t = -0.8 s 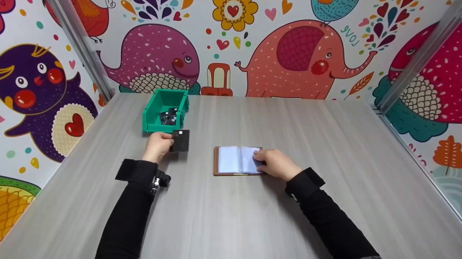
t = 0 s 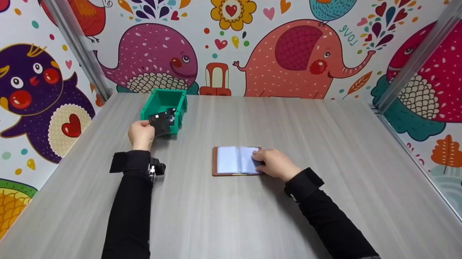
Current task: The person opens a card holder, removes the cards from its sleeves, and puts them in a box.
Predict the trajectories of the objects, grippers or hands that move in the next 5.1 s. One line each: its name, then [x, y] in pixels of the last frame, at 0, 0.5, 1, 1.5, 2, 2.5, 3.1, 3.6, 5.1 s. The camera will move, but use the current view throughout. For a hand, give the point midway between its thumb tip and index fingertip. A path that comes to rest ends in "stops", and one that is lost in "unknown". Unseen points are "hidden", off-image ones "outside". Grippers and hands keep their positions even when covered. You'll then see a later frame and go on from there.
black card: [160, 123] [161, 114] [160, 112] [167, 112] stops
left hand: [148, 127] [149, 119] [150, 116] [153, 114] [156, 115] [173, 120] [208, 148] [219, 168] [225, 174]

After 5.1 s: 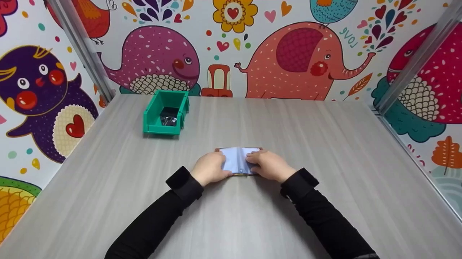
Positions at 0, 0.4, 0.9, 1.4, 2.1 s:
left hand: [227, 174] [236, 174] [240, 170] [237, 168] [220, 162]

